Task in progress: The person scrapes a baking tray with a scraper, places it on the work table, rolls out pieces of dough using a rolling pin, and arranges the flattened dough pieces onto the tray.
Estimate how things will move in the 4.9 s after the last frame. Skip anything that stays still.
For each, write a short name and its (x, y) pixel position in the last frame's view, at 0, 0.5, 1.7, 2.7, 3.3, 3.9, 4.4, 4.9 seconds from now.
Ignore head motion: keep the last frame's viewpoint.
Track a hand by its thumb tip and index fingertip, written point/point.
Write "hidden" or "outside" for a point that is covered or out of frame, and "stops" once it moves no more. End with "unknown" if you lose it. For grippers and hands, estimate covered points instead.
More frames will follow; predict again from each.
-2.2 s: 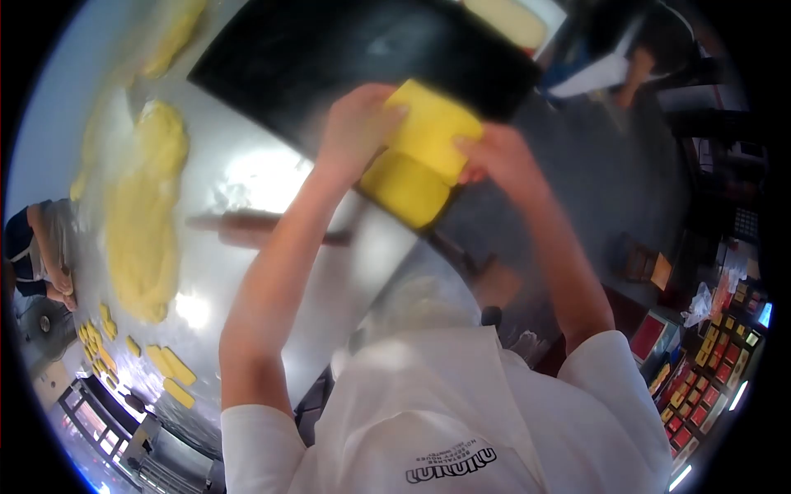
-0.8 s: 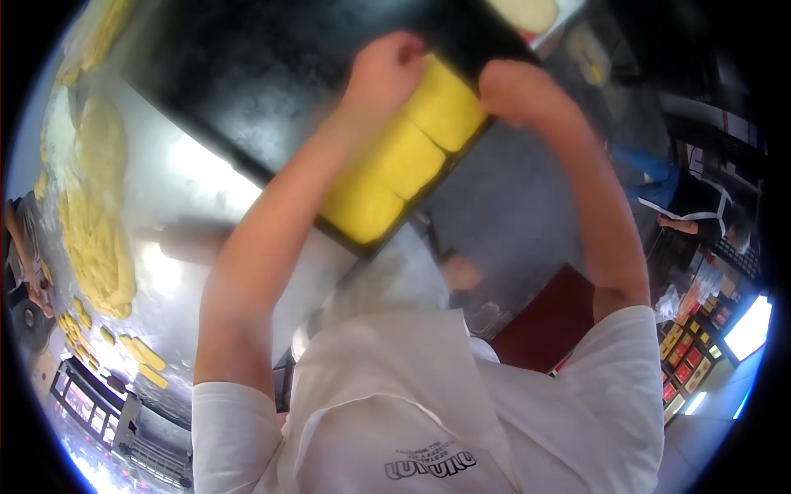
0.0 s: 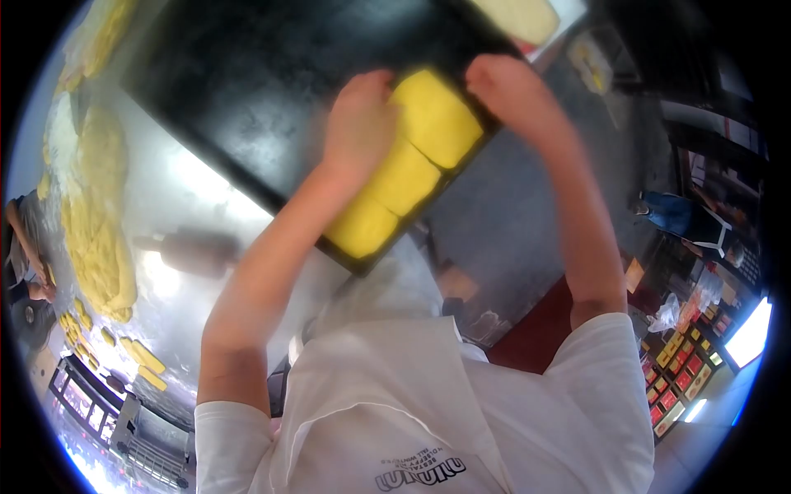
left hand: (387, 102)/(386, 73) (392, 151)/(412, 123) (436, 177)/(417, 118) unknown
right hand: (477, 80)/(475, 79) (462, 144)/(467, 127) (453, 62)/(449, 63) (474, 82)/(471, 84) (465, 56)/(463, 52) (315, 89)/(309, 80) (201, 286)/(171, 254) (206, 276)/(175, 262)

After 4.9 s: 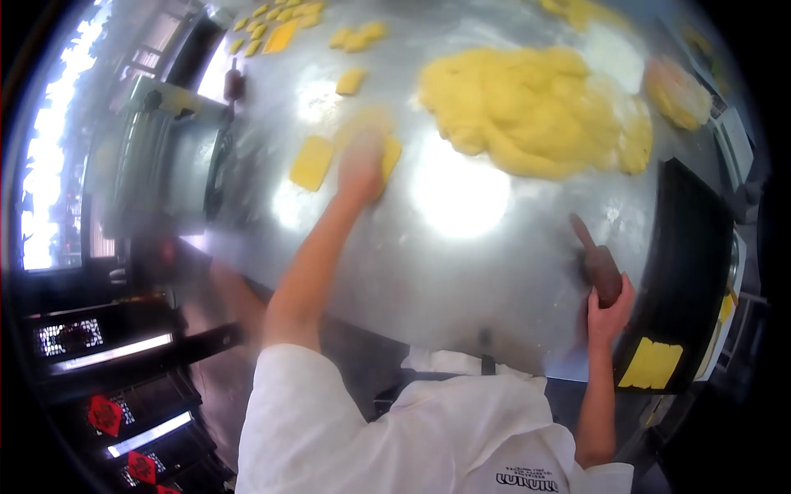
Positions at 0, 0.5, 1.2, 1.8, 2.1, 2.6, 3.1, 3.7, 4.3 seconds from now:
wooden rolling pin: (602, 274) (605, 275) (607, 273) (607, 269) (608, 270) (604, 272) (488, 242) (586, 248) (607, 269)
flat yellow dough piece: (384, 161) (376, 167) (495, 250) (480, 243) (493, 249) (481, 242) (479, 248) (491, 247) (541, 277)
left hand: (377, 153)/(376, 130) (377, 149)/(373, 149) (535, 265)/(532, 222) (528, 269)/(533, 231) (512, 268)/(503, 216) (527, 275)/(527, 233) (451, 208)/(437, 218) (482, 224)/(468, 209) (527, 303)/(536, 293)
right hand: (600, 294)/(624, 274) (601, 289)/(626, 274) (601, 287)/(629, 274) (600, 283)/(628, 272) (600, 283)/(629, 273) (600, 294)/(628, 274) (498, 262)/(518, 230) (586, 267)/(606, 252) (599, 286)/(625, 273)

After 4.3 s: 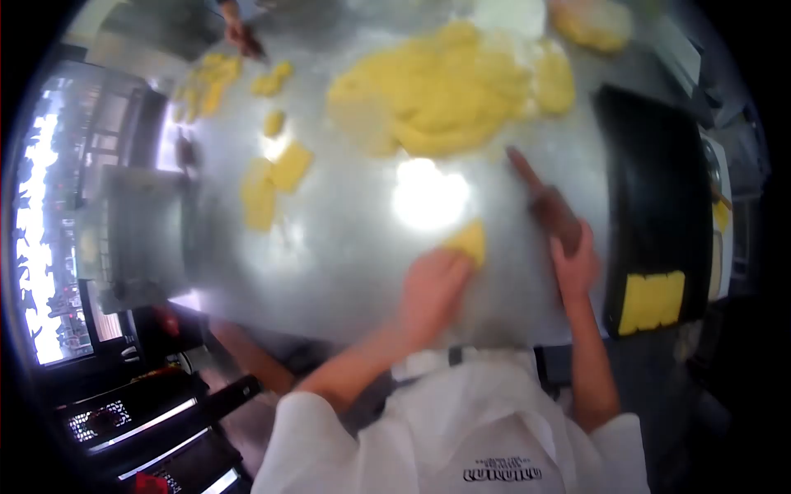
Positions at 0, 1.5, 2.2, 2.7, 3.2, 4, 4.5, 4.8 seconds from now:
wooden rolling pin: (557, 219) (543, 220) (565, 230) (600, 257) (605, 257) (583, 264) (563, 265) (591, 267)
flat yellow dough piece: (465, 247) (471, 268) (483, 273) (545, 189) (581, 177) (527, 264) (530, 265) (537, 260)
left hand: (463, 276)/(466, 264) (464, 302)/(466, 279) (484, 260)/(482, 252) (541, 181)/(535, 170) (584, 199)/(589, 192) (481, 268)/(475, 257) (518, 255)/(508, 224) (553, 274)/(548, 230)
right hand: (554, 239)/(580, 216) (462, 232)/(464, 222) (558, 253)/(584, 231) (590, 279)/(610, 258) (599, 280)/(615, 260) (577, 285)/(594, 271) (557, 292)/(568, 280) (581, 289)/(606, 272)

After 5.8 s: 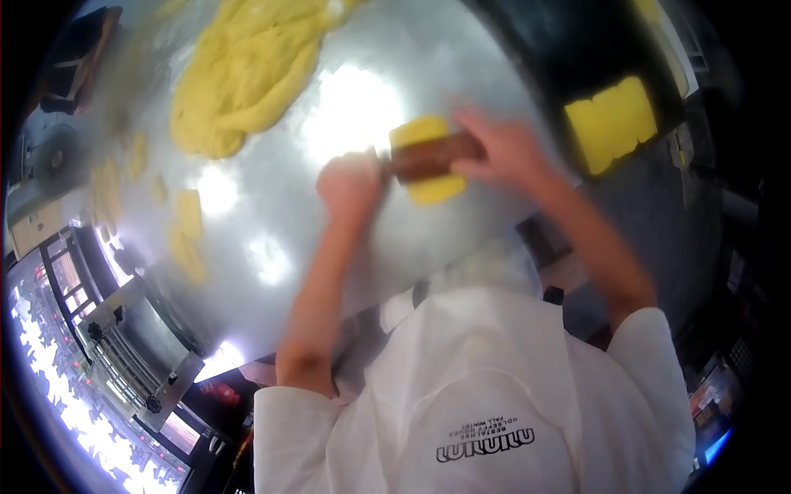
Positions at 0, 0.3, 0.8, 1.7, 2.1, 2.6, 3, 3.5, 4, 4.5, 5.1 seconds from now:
wooden rolling pin: (431, 158) (439, 167) (500, 97) stops
flat yellow dough piece: (428, 161) (428, 161) (434, 163) (429, 161) (429, 167) (422, 164) (428, 165) (425, 167) (449, 174) (561, 127) (667, 95)
left hand: (370, 151)/(362, 172) (383, 167)/(370, 159) (456, 214)/(442, 152) (474, 204)/(443, 154) (409, 172)/(399, 142) (381, 152)/(372, 129) (400, 142)/(398, 131) (393, 130)/(394, 112) (432, 157)/(437, 142) (554, 103)/(547, 91) (660, 77)/(654, 71)
right hand: (457, 176)/(461, 118) (465, 174)/(474, 127) (507, 128)/(531, 103) (508, 126)/(529, 102) (500, 153)/(498, 135) (461, 130)/(452, 117) (431, 122)/(428, 114) (445, 106)/(433, 101) (488, 166)/(489, 135) (559, 143)/(553, 143) (672, 110)/(672, 114)

